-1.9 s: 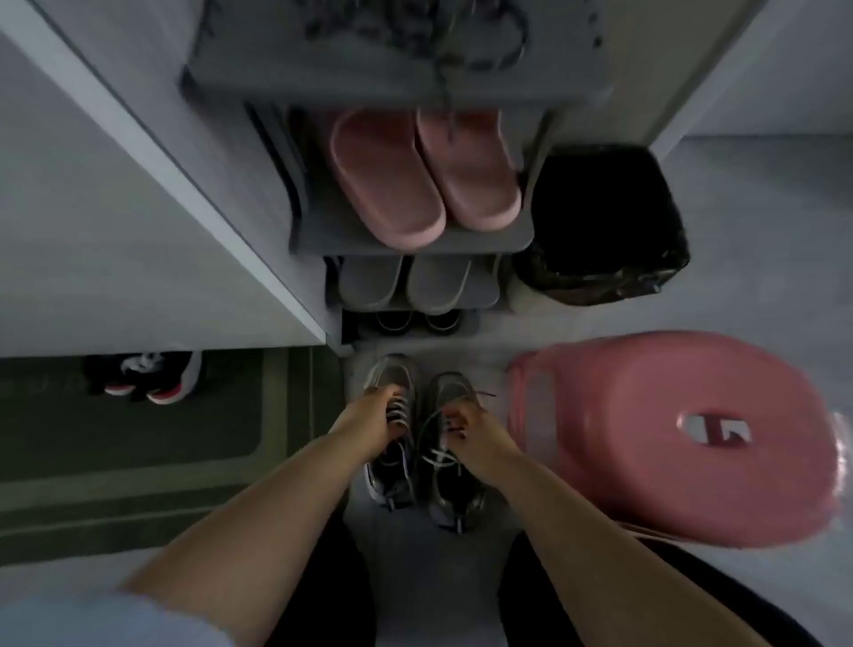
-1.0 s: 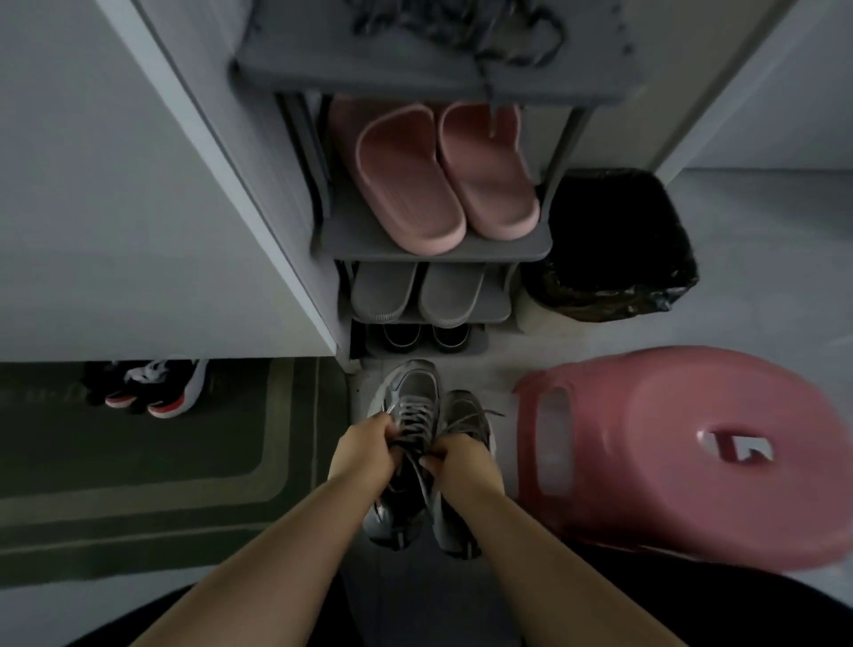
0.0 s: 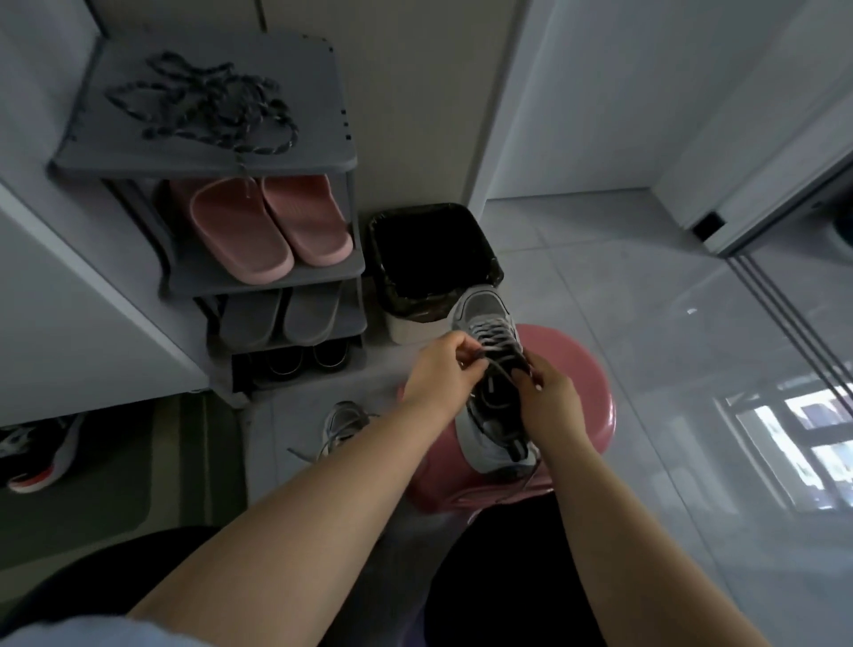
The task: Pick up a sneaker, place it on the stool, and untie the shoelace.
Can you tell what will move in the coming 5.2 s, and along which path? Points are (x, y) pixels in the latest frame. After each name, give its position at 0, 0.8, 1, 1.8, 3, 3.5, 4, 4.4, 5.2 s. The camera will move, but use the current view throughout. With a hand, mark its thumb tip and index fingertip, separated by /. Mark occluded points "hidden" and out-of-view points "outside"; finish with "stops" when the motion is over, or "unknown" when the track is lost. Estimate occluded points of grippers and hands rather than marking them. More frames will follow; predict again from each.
grey and white sneaker: (493, 380) (470, 391) (446, 401) (456, 396) (471, 389) (467, 389) (478, 385) stops
light grey shoelace: (492, 341) (474, 351) (451, 358) (460, 361) (478, 346) (472, 351) (484, 345) (490, 349) (498, 340)
left hand: (485, 358)/(481, 350) (466, 385)/(451, 363) (437, 395)/(426, 370) (430, 345)/(430, 355) (437, 337)/(441, 341) (428, 339)/(426, 330) (415, 315)/(422, 321) (475, 362)/(469, 355) (484, 352)/(478, 348)
right hand: (520, 370)/(509, 351) (479, 385)/(476, 382) (453, 393)/(457, 392) (501, 354)/(489, 366) (542, 353)/(547, 344) (538, 353)/(534, 354) (548, 354)/(544, 349) (515, 343)/(503, 346) (526, 351)/(513, 352)

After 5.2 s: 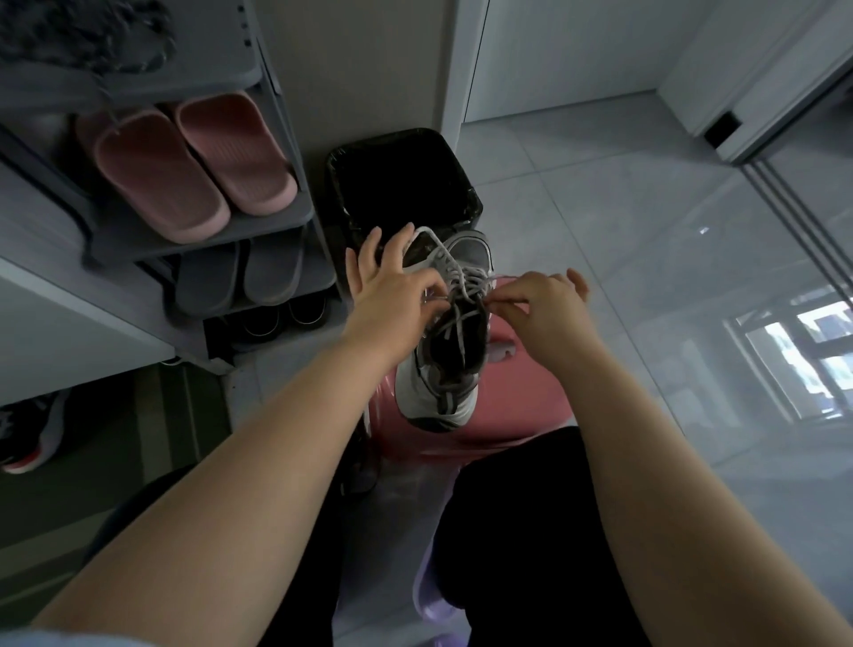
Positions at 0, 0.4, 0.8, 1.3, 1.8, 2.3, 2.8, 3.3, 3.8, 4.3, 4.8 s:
grey and white sneaker: (448, 334) (456, 326) (459, 328) (466, 325) (465, 325) (455, 331) (453, 331) (454, 329) (445, 332) stops
light grey shoelace: (461, 283) (462, 280) (472, 283) (477, 277) (482, 284) (456, 279) (456, 286) (455, 283) (457, 283) (453, 275) (456, 282)
left hand: (447, 298)/(442, 294) (371, 267)/(371, 269) (454, 292)/(460, 282) (418, 288)/(442, 276) (455, 301)/(468, 253) (459, 294)/(443, 287) (448, 290)/(447, 293) (448, 286)/(433, 271) (435, 283)/(438, 273) (424, 270)/(445, 263) (439, 285)/(438, 288)
right hand: (494, 293)/(482, 295) (522, 292)/(513, 296) (501, 296)/(497, 301) (512, 294)/(491, 282) (536, 283)/(527, 287) (474, 272)/(464, 255) (474, 281)/(474, 288) (469, 287)/(475, 293) (478, 289)/(479, 301) (500, 281)/(501, 263) (487, 290)/(476, 289)

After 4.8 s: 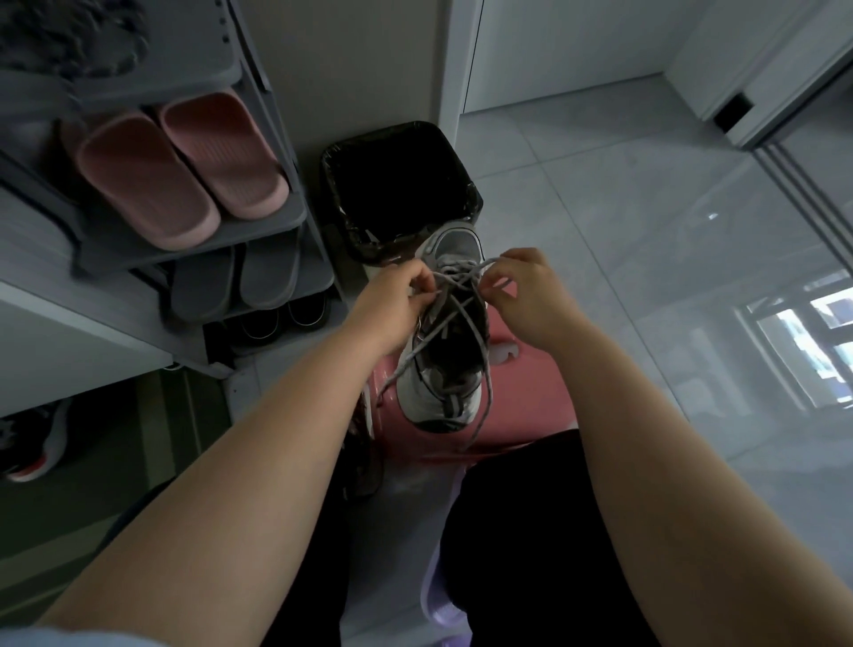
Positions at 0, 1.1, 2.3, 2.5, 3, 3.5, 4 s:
grey and white sneaker: (445, 330) (453, 320) (453, 321) (453, 321) (455, 317) stops
light grey shoelace: (454, 284) (454, 277) (460, 275) (458, 273) (460, 268) (456, 263) (467, 268)
left hand: (436, 288)/(435, 291) (374, 277)/(384, 275) (442, 279)/(442, 269) (437, 277)/(433, 275) (427, 279)/(443, 250) (392, 255)/(402, 261) (453, 277)/(446, 281)
right hand: (486, 291)/(475, 291) (510, 278)/(511, 275) (483, 279)/(476, 275) (489, 276)/(480, 279) (495, 272)/(476, 272) (543, 267)/(527, 255) (499, 278)/(493, 285)

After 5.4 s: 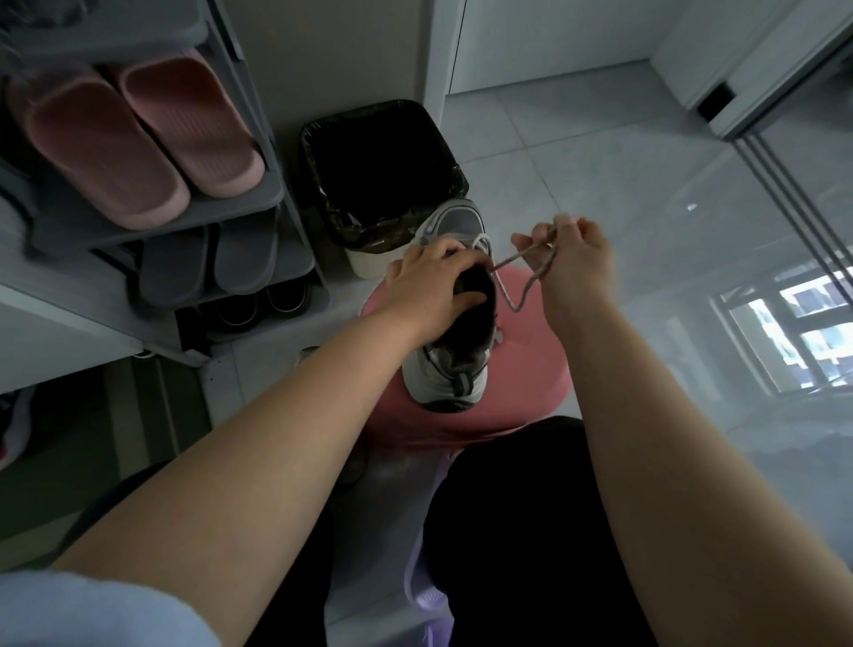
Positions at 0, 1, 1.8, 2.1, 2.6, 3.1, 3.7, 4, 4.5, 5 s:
light grey shoelace: (490, 260) (490, 277) (491, 260) (485, 252) (475, 254) (469, 254) (463, 255) (460, 259) (449, 253) (456, 252)
left hand: (484, 289)/(492, 254) (507, 289)/(492, 258) (498, 288)/(486, 269) (491, 255)/(468, 224) (466, 257)/(453, 261) (448, 252)/(450, 256) (453, 258)/(443, 256) (436, 240)/(430, 249) (406, 247)/(406, 228) (431, 259)/(431, 255)
right hand: (560, 222)/(554, 223) (487, 271)/(486, 274) (521, 250)/(511, 259) (501, 270)/(501, 258) (492, 245)/(492, 253) (492, 241)/(493, 247) (480, 252)/(477, 258) (505, 232)/(497, 251) (523, 235)/(509, 251) (476, 249)/(484, 276)

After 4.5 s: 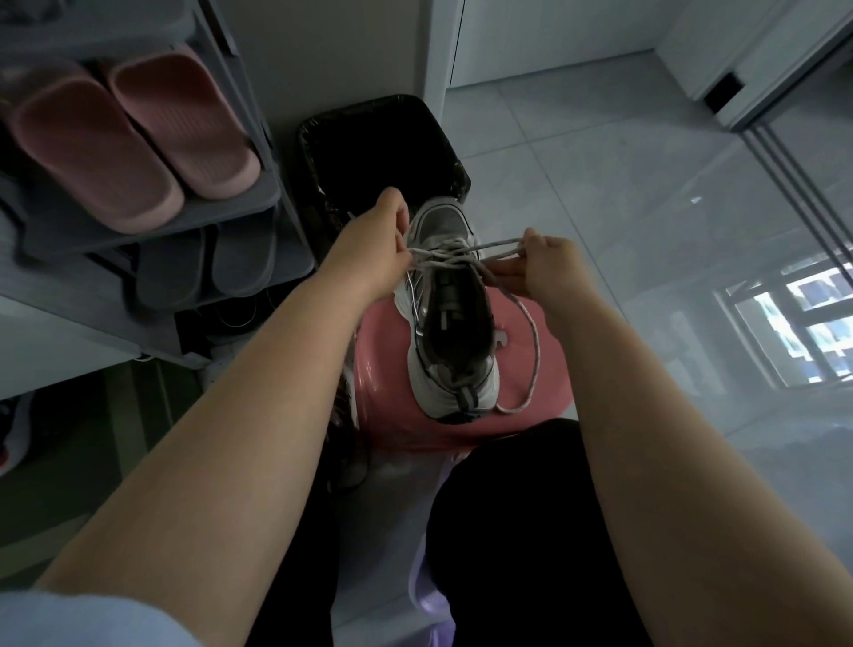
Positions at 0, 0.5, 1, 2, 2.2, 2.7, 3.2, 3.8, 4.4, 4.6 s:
grey and white sneaker: (449, 311) (453, 312) (454, 296) (462, 299) stops
light grey shoelace: (452, 253) (459, 253) (458, 239) (471, 243) stops
left hand: (407, 248)/(407, 228) (433, 260)/(433, 256) (415, 236)/(438, 226) (418, 230)/(445, 223) (434, 236)/(443, 247) (412, 229)/(415, 237) (429, 235)/(448, 239) (437, 246)/(440, 245) (453, 231)/(458, 239) (460, 238)/(454, 246)
right hand: (528, 234)/(514, 251) (479, 249)/(488, 277) (511, 244)/(523, 244) (522, 249)/(512, 235) (510, 245)/(497, 258) (523, 250)/(525, 265) (512, 253)/(503, 264) (523, 244)/(515, 263) (512, 253)/(502, 263) (493, 256)/(494, 264)

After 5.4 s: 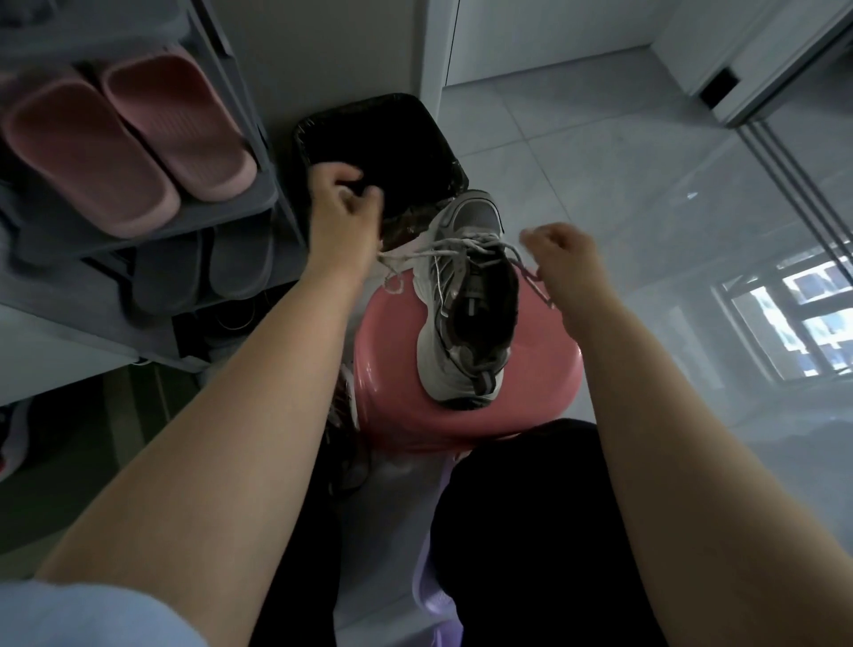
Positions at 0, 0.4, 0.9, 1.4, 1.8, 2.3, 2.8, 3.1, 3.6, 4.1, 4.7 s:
grey and white sneaker: (465, 300) (464, 302) (467, 299) (470, 300) (469, 300) (460, 316) (460, 316) (459, 317) (455, 318) stops
light grey shoelace: (464, 245) (476, 248) (478, 245) (485, 242) (483, 244) (469, 257) stops
left hand: (368, 191)/(366, 182) (451, 249)/(450, 250) (437, 243)/(445, 246) (450, 242)/(453, 249) (454, 239)/(455, 238) (452, 248)/(450, 249) (458, 258)/(452, 259) (441, 241)/(439, 245) (448, 258)/(438, 258) (444, 249)/(423, 239) (431, 255)/(431, 248)
right hand: (523, 233)/(522, 245) (501, 259)/(503, 270) (516, 248)/(514, 251) (535, 248)/(520, 264) (518, 251)/(518, 251) (481, 262)/(486, 275) (481, 264)/(477, 259) (502, 245)/(497, 251) (478, 260)/(474, 257) (486, 249)/(485, 258) (488, 261)/(484, 269)

